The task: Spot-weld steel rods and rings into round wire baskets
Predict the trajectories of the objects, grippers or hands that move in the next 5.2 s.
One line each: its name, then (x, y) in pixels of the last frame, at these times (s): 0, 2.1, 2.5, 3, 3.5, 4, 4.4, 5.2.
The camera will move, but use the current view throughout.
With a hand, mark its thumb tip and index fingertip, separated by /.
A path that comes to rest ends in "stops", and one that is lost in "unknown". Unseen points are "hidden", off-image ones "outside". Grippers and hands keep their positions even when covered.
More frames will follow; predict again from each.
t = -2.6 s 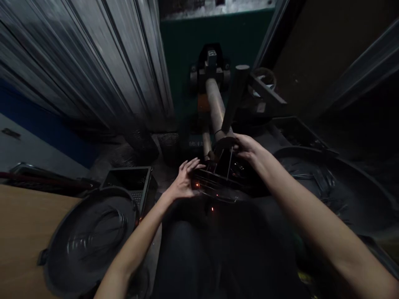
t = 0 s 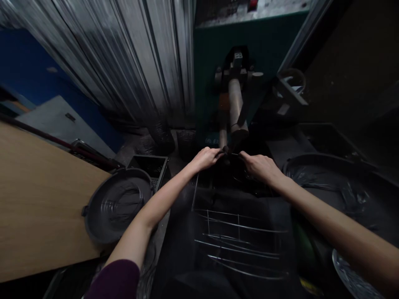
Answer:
curved steel wire basket: (237, 224) (223, 176) (213, 171) (209, 167) (207, 168) (208, 169) (206, 168) (208, 178)
left hand: (223, 155)/(222, 157) (200, 166)/(204, 167) (191, 167)/(196, 167) (189, 167)/(194, 168) (188, 166)/(194, 169) (189, 163)/(194, 165) (187, 159)/(192, 161) (200, 206)/(196, 202)
right hand: (245, 160)/(240, 157) (366, 278)/(361, 272) unknown

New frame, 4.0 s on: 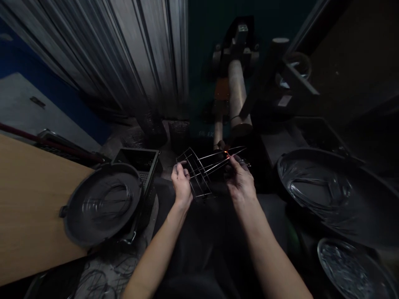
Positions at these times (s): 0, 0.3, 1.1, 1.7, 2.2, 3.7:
curved steel wire basket: (202, 169) (199, 167) (202, 179) (213, 180) (208, 177) (203, 168)
left hand: (180, 162)/(186, 164) (178, 158)/(184, 160) (192, 211)/(187, 204) (183, 177)/(184, 181) (182, 173)/(186, 175) (176, 161)/(181, 166)
right hand: (230, 157)/(235, 158) (240, 168)/(244, 167) (211, 183)/(212, 181) (328, 248)/(334, 251) (348, 256)/(351, 273) (232, 160)/(244, 152)

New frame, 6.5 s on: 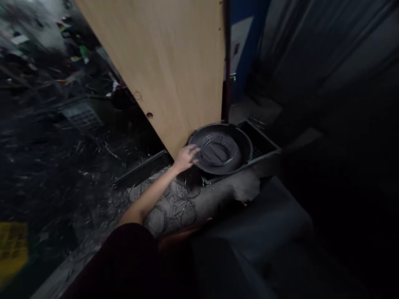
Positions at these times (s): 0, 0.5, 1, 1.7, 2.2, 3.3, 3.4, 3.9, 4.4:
curved steel wire basket: hidden hidden (381, 178) (343, 270) outside outside outside outside outside
left hand: (195, 153)/(192, 148) (224, 151)/(220, 153) (354, 162)/(326, 166) (372, 242)/(347, 229) outside outside (385, 283)/outside outside outside

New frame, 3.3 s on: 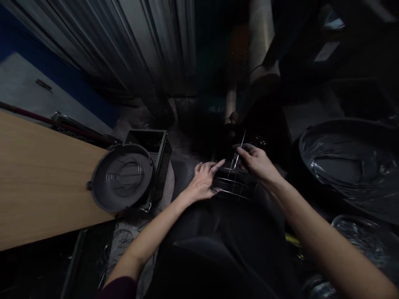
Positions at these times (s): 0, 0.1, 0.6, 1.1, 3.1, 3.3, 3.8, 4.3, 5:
curved steel wire basket: (234, 181) (234, 180) (241, 146) (241, 142) (236, 143) (236, 143) (236, 143) (234, 141) (226, 138)
bent steel rod: (240, 149) (239, 148) (241, 129) (246, 125) (239, 127) (239, 127) (239, 127) hidden hidden
bent steel rod: hidden hidden hidden hidden outside outside (298, 103) (256, 111) hidden
left hand: (222, 190)/(221, 161) (219, 180)/(218, 156) (227, 151)/(220, 122) (226, 142)/(217, 110) (373, 203)/(374, 179) (354, 201)/(351, 203) (244, 154)/(245, 137) (217, 136)/(211, 107) (213, 132)/(202, 103)
right hand: (235, 147)/(236, 150) (233, 143)/(236, 145) (238, 111)/(243, 115) (236, 100)/(246, 108) outside outside (282, 112)/(272, 122) (253, 99)/(256, 105) (238, 100)/(245, 106)

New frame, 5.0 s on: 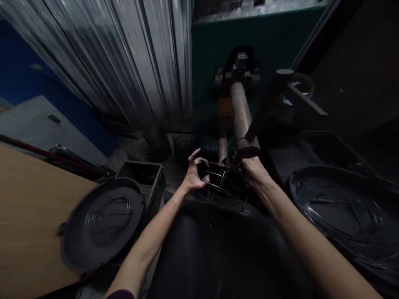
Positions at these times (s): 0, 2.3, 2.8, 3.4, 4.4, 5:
curved steel wire basket: (223, 183) (238, 277) (237, 263) (230, 262) (229, 266) (229, 266)
left hand: (211, 176)/(200, 151) (254, 214)/(262, 227) (228, 205)/(233, 215) (203, 222)/(207, 213) (228, 213)/(233, 209) (230, 212)/(236, 212)

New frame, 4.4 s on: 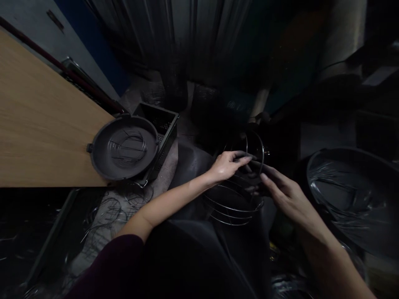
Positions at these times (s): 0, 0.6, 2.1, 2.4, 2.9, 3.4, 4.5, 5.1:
curved steel wire basket: (233, 196) (231, 197) (242, 193) (264, 175) (272, 148) (265, 136) (259, 134) (249, 131)
bent steel rod: (259, 145) (251, 142) (265, 150) (310, 138) (306, 112) hidden hidden hidden
left hand: (253, 157)/(256, 157) (256, 156)/(258, 159) (225, 204)/(231, 184) (246, 172)/(256, 149) (249, 147)/(259, 129) (246, 134)/(256, 115) (239, 130)/(246, 111) (236, 124)/(239, 106)
right hand: (259, 174)/(252, 165) (236, 177)/(238, 181) (255, 171)/(252, 169) (291, 143)/(290, 148) (295, 114)/(293, 122) (288, 100)/(288, 106) (297, 92)/(297, 102) (281, 93)/(291, 94)

